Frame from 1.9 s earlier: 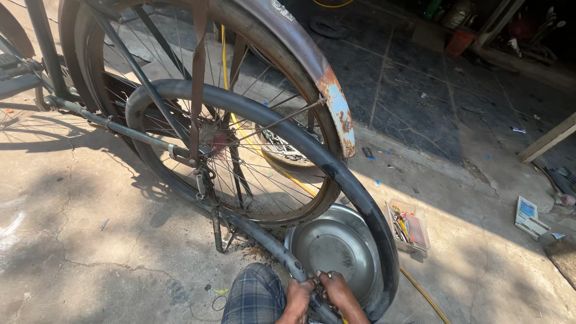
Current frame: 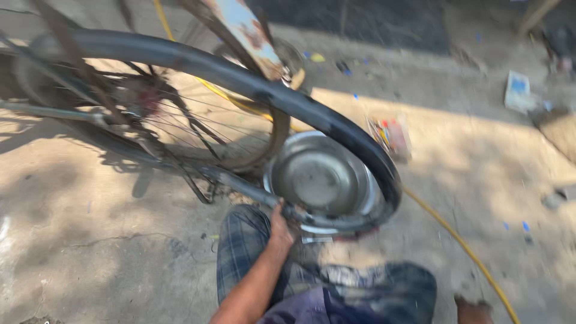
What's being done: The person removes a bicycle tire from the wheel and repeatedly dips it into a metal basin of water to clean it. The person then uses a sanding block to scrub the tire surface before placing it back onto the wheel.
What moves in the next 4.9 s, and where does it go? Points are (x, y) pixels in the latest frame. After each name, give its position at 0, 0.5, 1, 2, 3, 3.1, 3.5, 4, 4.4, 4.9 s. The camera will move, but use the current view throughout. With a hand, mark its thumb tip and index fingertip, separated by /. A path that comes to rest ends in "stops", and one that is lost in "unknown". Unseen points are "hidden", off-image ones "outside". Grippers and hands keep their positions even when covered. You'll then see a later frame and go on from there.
black bicycle inner tube: (288, 101) (300, 136) (293, 167) (339, 211) (311, 193) stops
yellow air hose: (459, 241) (493, 266) (409, 243) stops
clear plastic box of small tools: (389, 139) (389, 139) (398, 129) (464, 253) stops
left hand: (281, 197)/(290, 200) (289, 199)/(295, 197) (301, 191)/(309, 190) (295, 199)/(304, 201) (292, 190)/(281, 181) (291, 188)/(279, 180) (292, 187)/(281, 181) (292, 189)/(282, 183) (291, 188)/(282, 183) (287, 186)/(282, 183)
right hand: (449, 289)/(449, 295) (442, 272)/(455, 276) (380, 145)/(392, 134) (343, 251)/(344, 242) (333, 202)/(343, 192) (334, 200)/(342, 191) (332, 201)/(343, 194) (335, 196)/(342, 190) (333, 197)/(343, 189) (336, 194)/(342, 190)

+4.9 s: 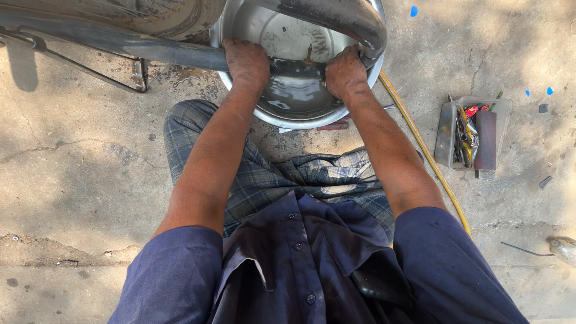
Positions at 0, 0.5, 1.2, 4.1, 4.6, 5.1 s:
black bicycle inner tube: (295, 68) (295, 69) (295, 69) outside (298, 86) (291, 81)
right hand: (333, 72)/(342, 64) (333, 73)/(341, 65) (331, 73)/(342, 69) (193, 139)/(166, 104) (328, 101)/(342, 85) (358, 85)/(367, 75)

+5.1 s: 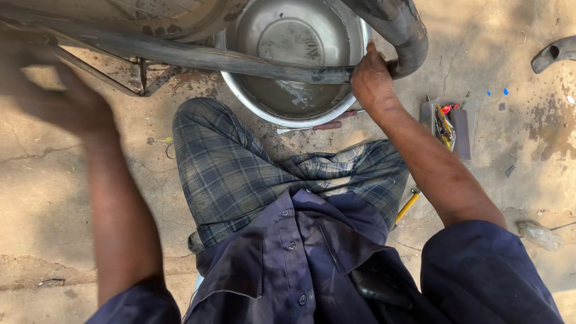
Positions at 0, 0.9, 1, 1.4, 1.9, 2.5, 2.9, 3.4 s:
black bicycle inner tube: (301, 73) (295, 66) (297, 67) (291, 62) stops
left hand: (158, 54)/(147, 36) (260, 67)/(260, 59) (260, 67)/(259, 60) (253, 65)/(245, 60) (256, 63)/(249, 56) (253, 64)/(247, 57) (254, 63)/(248, 57) (252, 68)/(247, 59)
right hand: (363, 74)/(370, 65) (334, 78)/(340, 63) (334, 77)/(339, 64) (327, 73)/(331, 59) (323, 76)/(330, 66) stops

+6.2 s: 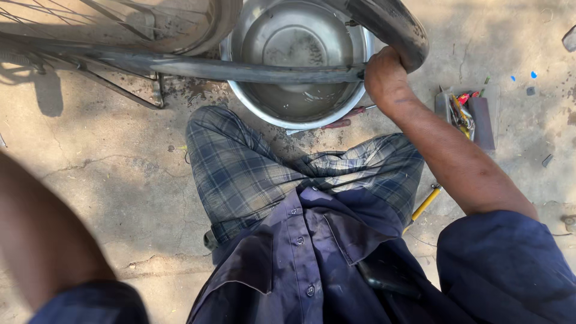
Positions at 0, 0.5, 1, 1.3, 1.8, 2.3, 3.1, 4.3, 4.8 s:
black bicycle inner tube: (292, 75) (310, 75) (303, 71) (305, 71) (307, 70) (292, 66) (291, 65) (299, 67) outside
right hand: (375, 75)/(382, 70) (368, 81)/(377, 66) (359, 81)/(368, 71) (360, 81)/(369, 72) (358, 78)/(364, 66) (332, 78)/(338, 65) (341, 80)/(347, 70) (354, 77)/(362, 72) (364, 73)/(367, 68)

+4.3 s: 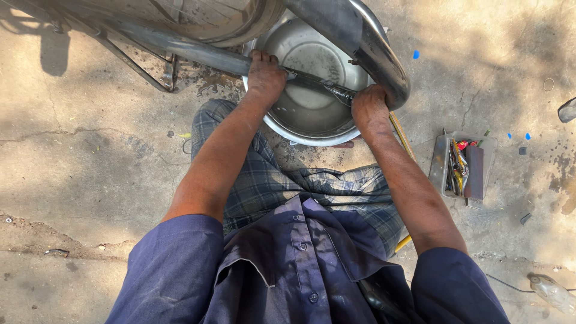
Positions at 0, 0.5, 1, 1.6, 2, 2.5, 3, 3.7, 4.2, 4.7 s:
black bicycle inner tube: (315, 83) outside outside outside outside outside outside (318, 83) (313, 75) (314, 77)
left hand: (274, 84)/(275, 77) (269, 86)/(284, 68) outside outside unknown
right hand: (365, 104)/(373, 100) (375, 102)/(379, 98) (403, 70)/(435, 15) outside (298, 105)/(302, 70) (391, 82)/(397, 74) (376, 84)/(380, 83) (367, 93)/(375, 86) (357, 96)/(363, 84) (358, 101)/(364, 86)

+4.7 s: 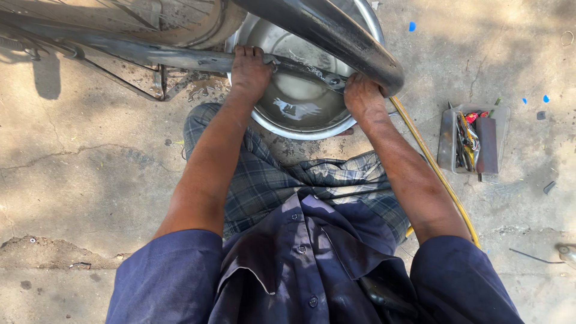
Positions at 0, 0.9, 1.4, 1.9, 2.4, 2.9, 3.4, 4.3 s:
black bicycle inner tube: (306, 71) (299, 68) (300, 69) (298, 68) outside outside outside outside
left hand: (269, 71)/(266, 66) (255, 83)/(252, 68) (263, 73)/(257, 63) (259, 77)/(255, 67) (273, 83)/(269, 77) outside outside outside
right hand: (354, 90)/(359, 73) (343, 96)/(349, 80) (346, 95)/(353, 80) (346, 96)/(353, 83) (366, 92)/(369, 93) (357, 102)/(364, 68) outside (362, 62)/(360, 48)

